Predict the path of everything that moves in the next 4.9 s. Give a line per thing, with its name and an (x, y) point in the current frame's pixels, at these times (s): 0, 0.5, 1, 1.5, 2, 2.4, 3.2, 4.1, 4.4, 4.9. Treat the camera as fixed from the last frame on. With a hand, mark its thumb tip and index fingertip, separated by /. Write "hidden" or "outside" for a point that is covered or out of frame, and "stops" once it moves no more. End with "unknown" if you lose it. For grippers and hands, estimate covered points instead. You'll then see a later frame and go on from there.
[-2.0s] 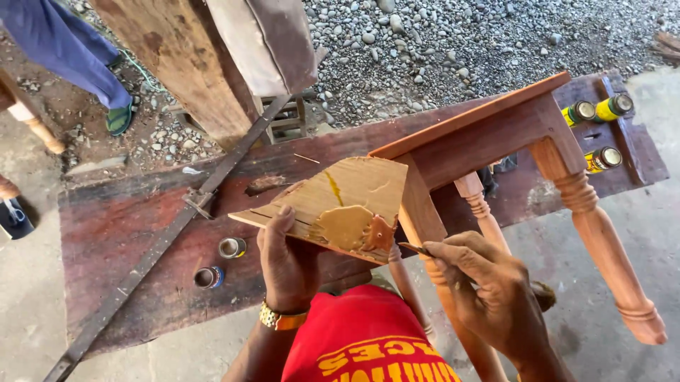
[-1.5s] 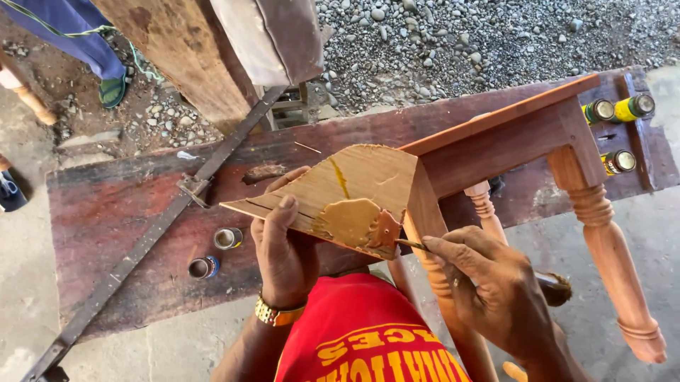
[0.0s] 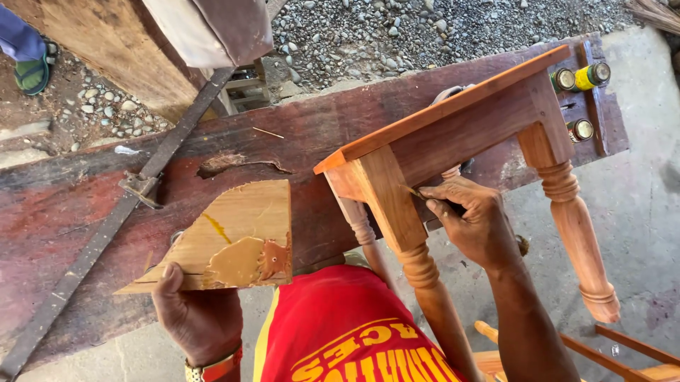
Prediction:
plywood scrap palette with putty: (236, 240) (238, 239) (239, 238) (241, 239) (241, 242) (241, 241) (251, 239) (283, 233) stops
paintbrush with thin handle tip: (463, 216) (462, 221) (471, 228) (472, 231) (479, 239) (489, 235) (480, 236) (408, 280) (415, 278) (418, 273)
left hand: (168, 269)/(185, 235) (173, 269)/(189, 234) (174, 267)/(192, 232) (176, 266)/(195, 232) (178, 270)/(196, 234) (178, 268)/(195, 234) (189, 265)/(203, 236) (215, 249)/(243, 216) (204, 254)/(227, 215) (210, 253)/(230, 211)
right hand: (432, 202)/(423, 188) (428, 205)/(422, 190) (432, 212)/(421, 194) (427, 206)/(419, 192) (430, 212)/(426, 209) (446, 207)/(428, 189) (433, 210)/(419, 196) (376, 281)/(364, 269) (383, 276)/(367, 258) (384, 276)/(367, 255)

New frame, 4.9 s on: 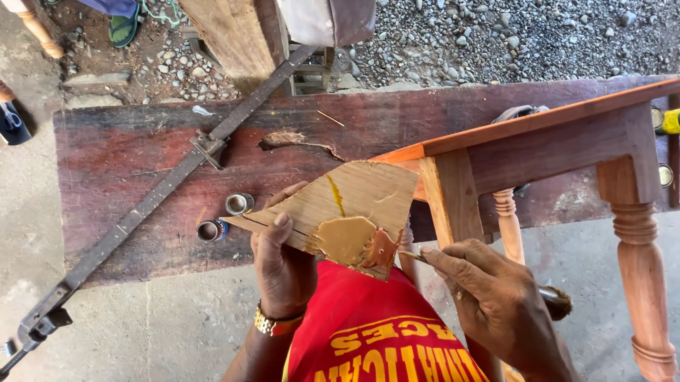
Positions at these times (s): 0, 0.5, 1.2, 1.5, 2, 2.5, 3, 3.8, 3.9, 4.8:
plywood scrap palette with putty: (344, 214) (346, 214) (342, 210) (297, 213) (277, 221) (279, 222) (280, 221) (281, 222) (281, 221) (276, 225)
paintbrush with thin handle tip: (482, 278) (483, 283) (483, 286) (526, 224) (521, 217) (523, 219) (524, 223) (528, 226) (527, 227) (553, 248)
left hand: (282, 219)/(299, 184) (287, 222)/(301, 186) (288, 220)/(300, 188) (237, 232)/(247, 204) (216, 236)/(228, 205) (219, 238)/(234, 206) (220, 239)/(235, 206) (222, 238)/(235, 205) (221, 238)/(234, 206) (218, 244)/(231, 211)
right hand: (443, 275)/(431, 251) (439, 281)/(427, 258) (445, 283)/(423, 263) (501, 202)/(498, 188) (489, 193)/(484, 177) (490, 193)/(484, 179) (488, 199)/(478, 183) (483, 194)/(480, 178) (481, 194)/(478, 180) (509, 219)/(506, 202)

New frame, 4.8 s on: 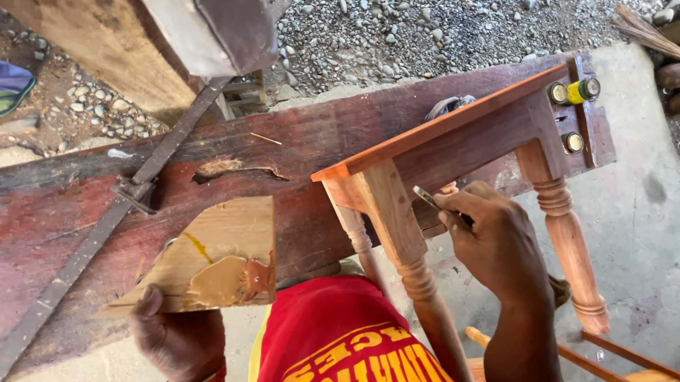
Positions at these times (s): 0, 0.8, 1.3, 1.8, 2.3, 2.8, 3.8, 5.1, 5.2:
plywood scrap palette with putty: (216, 258) (172, 282) (204, 277) (298, 225) (289, 233) (294, 233) (216, 248) (217, 253) (216, 254)
paintbrush with thin handle tip: (487, 239) (467, 237) (459, 247) (431, 273) (439, 270) (443, 271) (465, 198) (471, 215) (471, 214)
left hand: (148, 293)/(163, 251) (116, 304)/(115, 269) (137, 304)/(155, 266) (229, 243)/(239, 207) (214, 254)/(235, 212) (222, 253)/(239, 209) (148, 278)/(168, 245) (153, 283)/(164, 248) (152, 284)/(161, 251)
right hand: (444, 215)/(439, 199) (436, 235)/(436, 220) (427, 250)/(419, 237) (408, 272)/(391, 254) (400, 264)/(390, 249) (402, 269)/(391, 250) (436, 187)/(428, 173) (428, 194)/(417, 179) (428, 194)/(419, 178)

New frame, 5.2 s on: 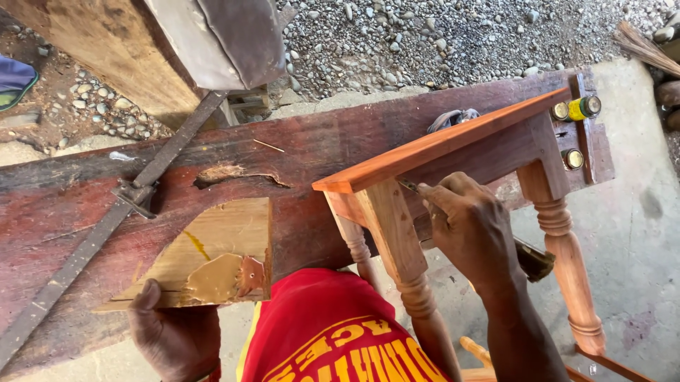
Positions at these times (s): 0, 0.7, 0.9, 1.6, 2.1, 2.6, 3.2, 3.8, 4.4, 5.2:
paintbrush with thin handle tip: (473, 224) (480, 235) (474, 230) (485, 241) (466, 228) (470, 235) (470, 237) (470, 233) (470, 236) (461, 234)
left hand: (148, 286)/(157, 252) (150, 287)/(167, 253) (150, 286)/(167, 254) (150, 291)/(152, 254) (151, 289)/(166, 253) stops

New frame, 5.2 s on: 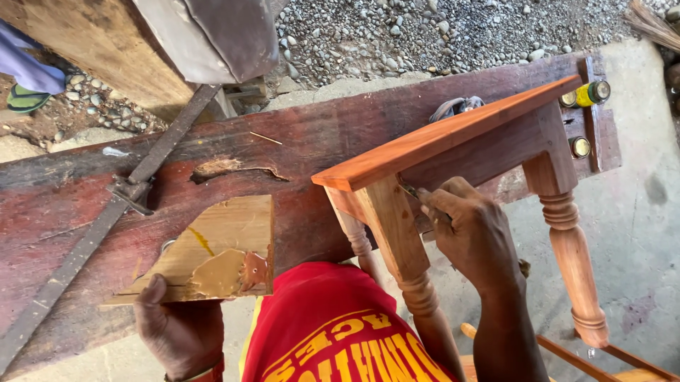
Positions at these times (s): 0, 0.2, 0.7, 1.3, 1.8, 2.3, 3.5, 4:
paintbrush with thin handle tip: (463, 227) (475, 238) (478, 237) (468, 229) (473, 231) (475, 235) (479, 242) (485, 242)
right hand: (431, 207)/(420, 191) (435, 214)/(424, 196) (436, 210)/(425, 192) (427, 205)/(423, 191) (436, 204)/(430, 200) (430, 211)/(422, 198) (437, 215)/(432, 202) (445, 215)/(429, 198)

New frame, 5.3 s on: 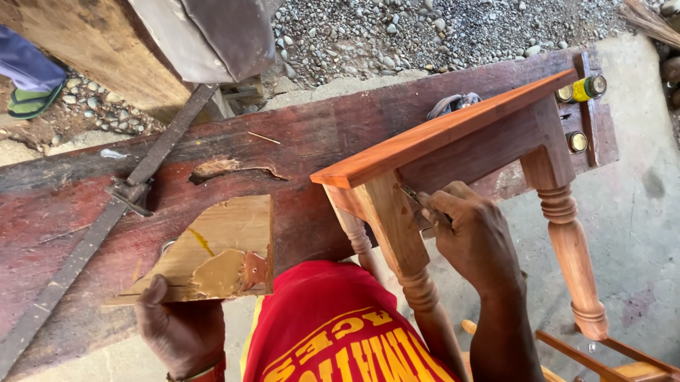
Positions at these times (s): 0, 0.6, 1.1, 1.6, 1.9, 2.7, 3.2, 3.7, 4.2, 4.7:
plywood scrap palette with putty: (218, 253) (217, 254) (219, 255) (226, 250) (262, 242) (280, 243) (279, 242) (284, 240) (283, 237) (279, 236)
paintbrush with thin handle tip: (463, 233) (475, 235) (484, 239) (473, 247) (413, 290) (412, 306) (424, 283) stops
left hand: (154, 284)/(170, 247) (155, 283)/(172, 247) (155, 283)/(171, 247) (159, 280)/(178, 245) (195, 266)/(224, 231) (204, 264)/(229, 227) (204, 264)/(227, 227) (212, 260)/(229, 228) (213, 256)/(233, 230) (213, 259)/(220, 228)
right hand: (430, 211)/(422, 198) (433, 206)/(425, 195) (442, 211)/(431, 206) (436, 225)/(431, 207) (384, 288)/(370, 277) (381, 308)/(373, 300) (387, 281)/(372, 262) (391, 287)/(365, 265) stops

